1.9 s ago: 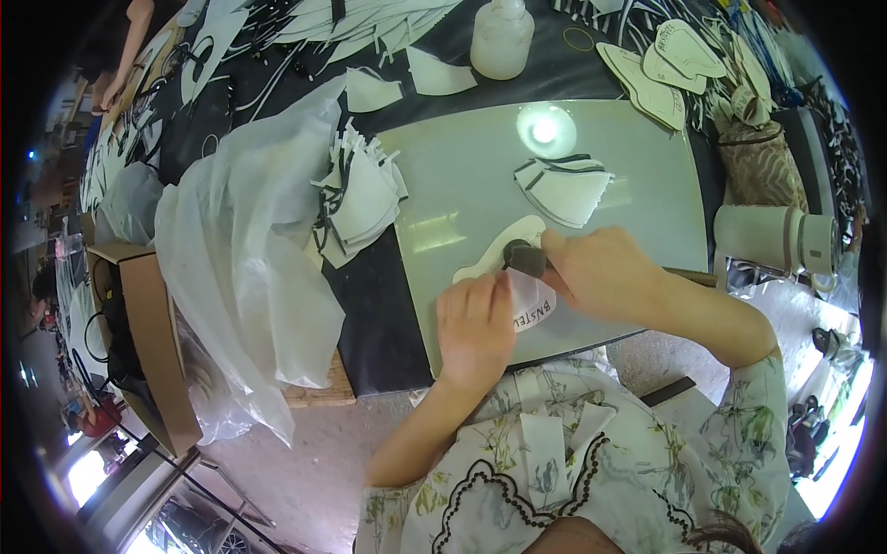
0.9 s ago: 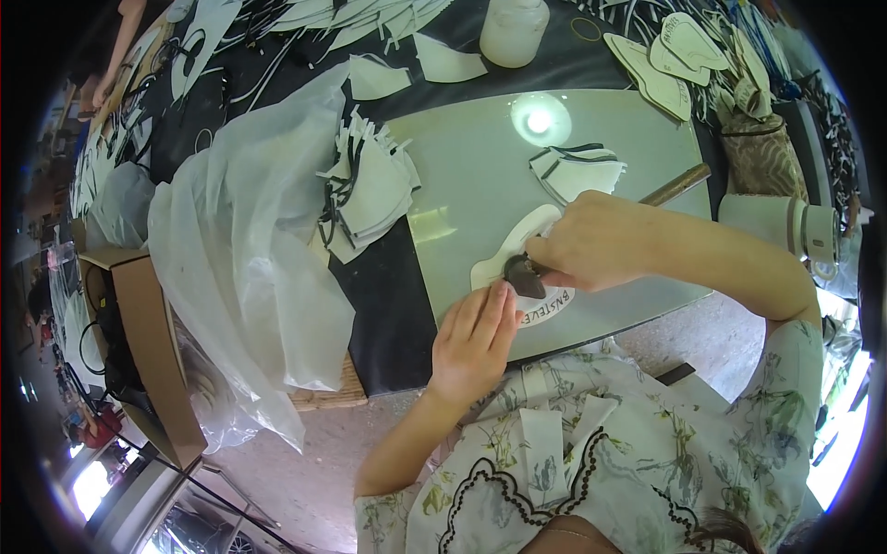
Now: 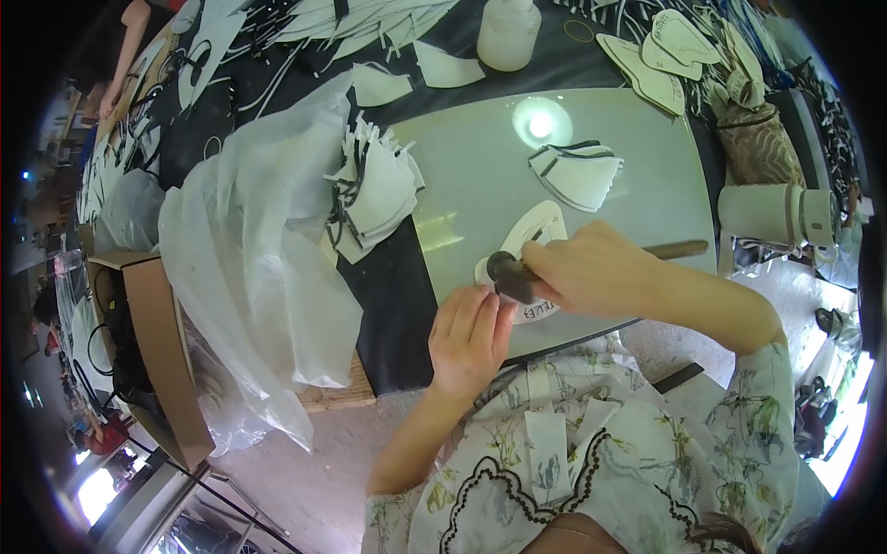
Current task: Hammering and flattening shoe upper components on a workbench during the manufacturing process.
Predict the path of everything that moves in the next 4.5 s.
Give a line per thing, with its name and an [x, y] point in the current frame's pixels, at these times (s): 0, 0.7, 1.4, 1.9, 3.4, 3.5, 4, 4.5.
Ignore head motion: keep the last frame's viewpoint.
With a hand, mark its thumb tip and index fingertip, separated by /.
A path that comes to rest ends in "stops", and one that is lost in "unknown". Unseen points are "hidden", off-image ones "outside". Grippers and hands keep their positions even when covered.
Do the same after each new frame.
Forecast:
wooden-handled hammer: [518, 278] [577, 217] [568, 194] [584, 216] [652, 197] [660, 197] [652, 198] [643, 200]
cream template with lettering: [527, 266] [532, 274] [551, 273] stops
white shoe piece with black trim: [534, 288] [532, 270] [532, 271] [535, 255] [391, 190] stops
white shoe piece with black trim: [579, 180] [579, 180] [579, 180] [579, 180] [579, 180] [579, 180] [588, 176] [544, 178]
left hand: [505, 304]/[494, 298] [509, 309]/[498, 283] [528, 296]/[492, 253] [546, 259]/[513, 271] [373, 193]/[330, 171] [493, 193]/[466, 158] [559, 191]/[550, 154] [514, 181]/[505, 166]
right hand: [533, 292]/[548, 263] [557, 242]/[581, 230] [561, 218]/[576, 214] [565, 216]/[569, 240] [622, 190]/[633, 192] [635, 185]/[644, 190] [627, 187]/[636, 192] [615, 192]/[625, 201]

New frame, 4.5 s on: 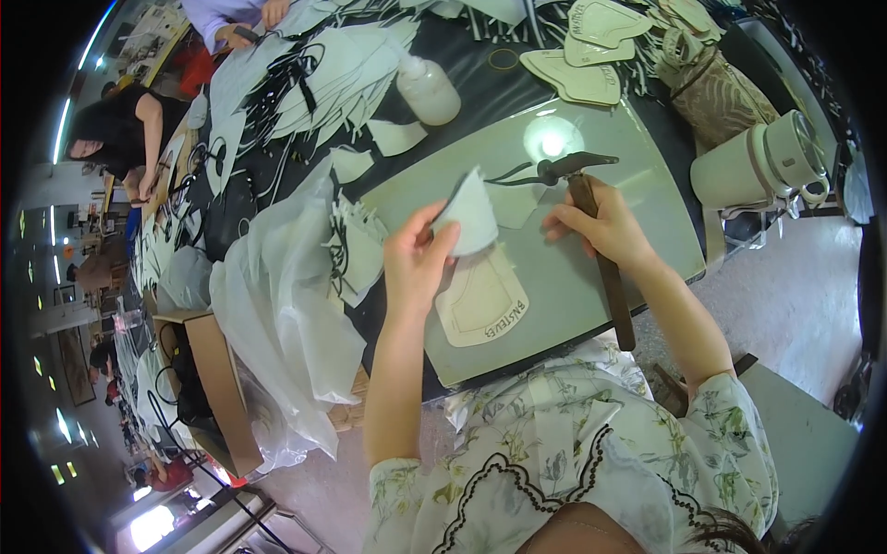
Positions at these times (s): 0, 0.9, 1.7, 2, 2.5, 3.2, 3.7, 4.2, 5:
wooden-handled hammer: [586, 205] [531, 248] [534, 252] [518, 261] [522, 270] [524, 265] [521, 259] [529, 242] [532, 247]
white shoe piece with black trim: [470, 216] [486, 292] [486, 291] [482, 297] [480, 296] [480, 301] [484, 290] [487, 282] [487, 293]
left hand: [456, 223]/[451, 212] [477, 309]/[449, 274] [479, 308]/[456, 281] [481, 306]/[454, 286] [480, 305]/[452, 286] [459, 313]/[437, 293] [496, 331]/[478, 301] [491, 294]/[462, 256] [485, 291]/[474, 269]
right hand: [555, 206]/[570, 211] [513, 260]/[519, 262] [513, 264]/[517, 262] [496, 273]/[498, 269] [505, 284]/[501, 276] [506, 279]/[503, 268] [505, 269]/[504, 268] [517, 261]/[524, 256] [522, 281]/[528, 259]

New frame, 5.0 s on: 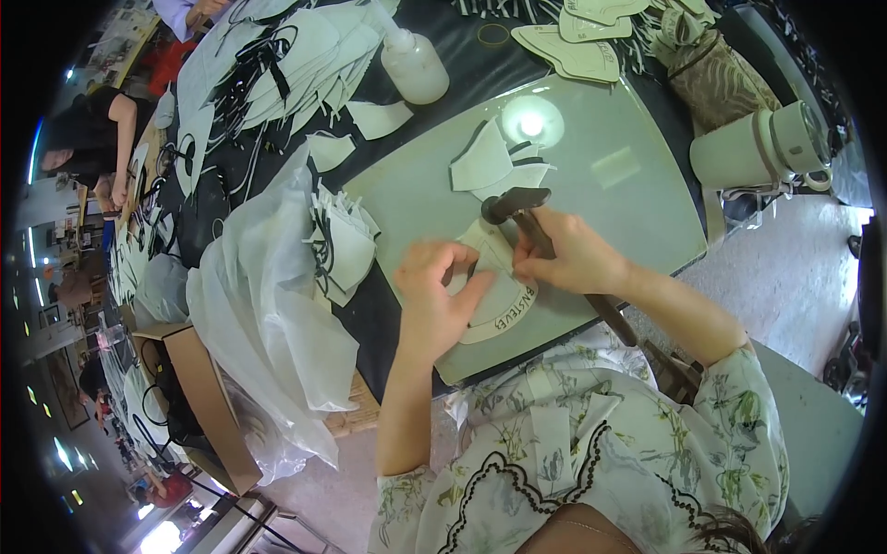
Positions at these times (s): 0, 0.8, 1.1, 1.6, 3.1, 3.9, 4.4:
wooden-handled hammer: [534, 231] [503, 226] [502, 223] [515, 243] [501, 248] stops
left hand: [485, 280]/[472, 257] [488, 283]/[479, 263] [498, 306]/[493, 285] [484, 308]/[484, 289] [486, 285]/[483, 273] [484, 290]/[482, 276] [483, 303]/[476, 282]
right hand: [525, 267]/[530, 244] [510, 277]/[520, 241] [503, 265]/[517, 227] [521, 255]/[541, 235] [514, 262]/[534, 238] [509, 269]/[533, 246] [512, 269]/[533, 244]

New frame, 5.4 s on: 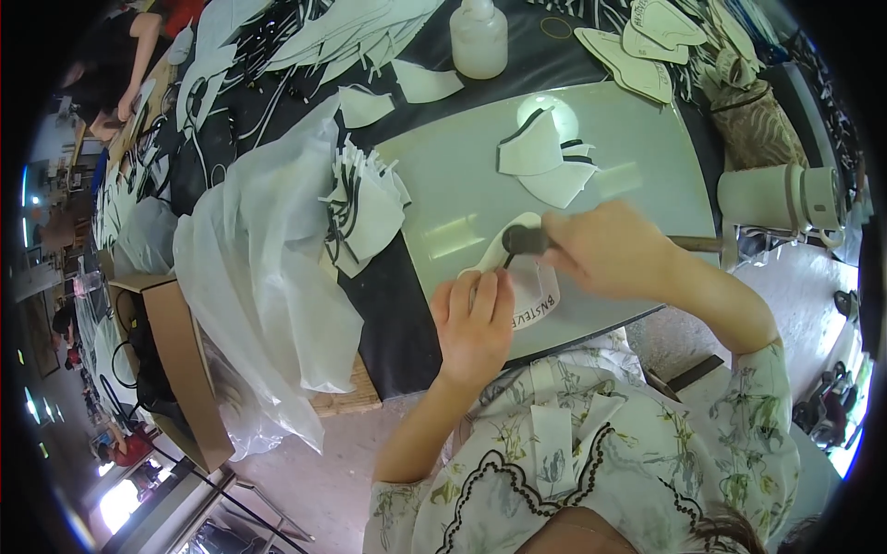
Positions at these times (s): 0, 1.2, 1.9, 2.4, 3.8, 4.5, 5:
wooden-handled hammer: [534, 241] [527, 264] [520, 272] [514, 280] [539, 258] [567, 237] [572, 224]
left hand: [502, 295]/[502, 272] [501, 295]/[498, 281] [508, 305]/[491, 294] [511, 302]/[466, 286] [509, 309]/[434, 265] [497, 311]/[480, 296] [492, 297]/[467, 290]
right hand: [541, 259]/[568, 239] [540, 279]/[560, 254] [536, 279]/[553, 252] [530, 288]/[544, 260] [537, 266]/[562, 250] [560, 237]/[557, 259] [563, 222]/[553, 242]

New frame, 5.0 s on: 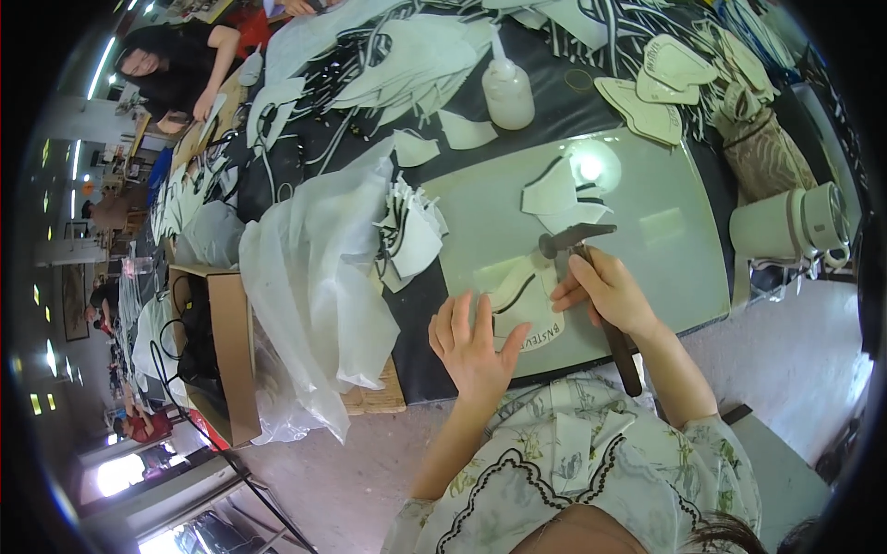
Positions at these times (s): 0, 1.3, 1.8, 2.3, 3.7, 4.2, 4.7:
wooden-handled hammer: [585, 258] [632, 240] [629, 230] [632, 234] [598, 291] [557, 296] [559, 293]
white shoe piece with black trim: [524, 307] [402, 236] stops
white shoe piece with black trim: [550, 190] [551, 188] [557, 189] [545, 187] [534, 304] [523, 315] [522, 316]
left hand: [512, 318]/[489, 310] [553, 211]/[527, 185] [561, 214]/[539, 169] [557, 203]/[544, 152] [517, 320]/[502, 310] [506, 325]/[488, 325] [504, 317]/[489, 321]
right hand: [575, 255]/[569, 274] [626, 227]/[608, 233] [621, 215]/[603, 221] [618, 218]/[607, 224] [579, 305]/[585, 306] [543, 318]/[543, 300] [547, 312]/[548, 299]

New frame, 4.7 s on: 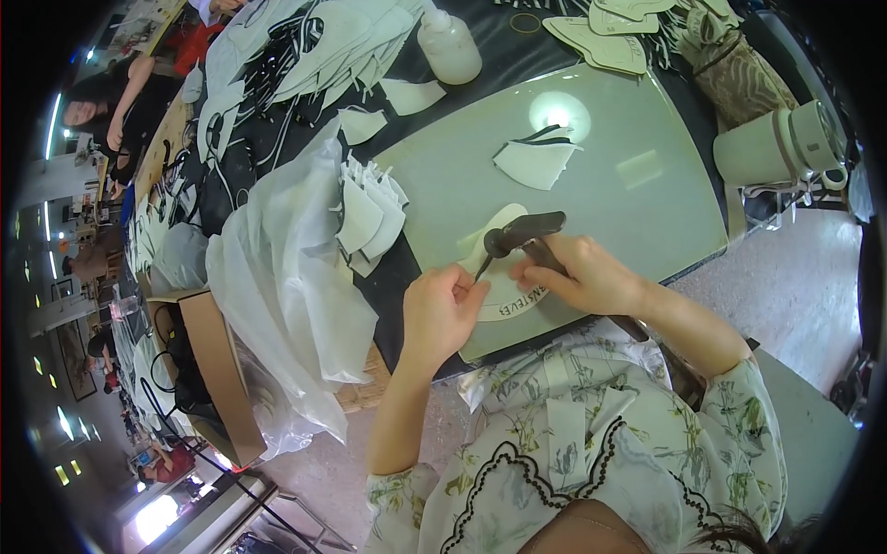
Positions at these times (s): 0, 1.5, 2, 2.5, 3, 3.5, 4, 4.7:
wooden-handled hammer: [539, 251] [536, 238] [529, 231] [531, 234] [532, 239] [528, 246] stops
white shoe piece with black trim: [503, 281] [521, 270] [527, 269] [530, 271] [523, 272] stops
left hand: [485, 286]/[469, 292] [508, 260]/[498, 240] [510, 266]/[506, 252] [517, 273]/[509, 260] [510, 279]/[501, 258] [516, 284]/[502, 258] [506, 289]/[500, 268] [501, 295]/[498, 278]
right hand: [529, 273]/[528, 259] [546, 247]/[571, 226] [548, 243]/[563, 219] [550, 247]/[563, 223] [543, 251]/[568, 230] [537, 256]/[565, 236] [536, 254]/[562, 232] [533, 260]/[557, 235]

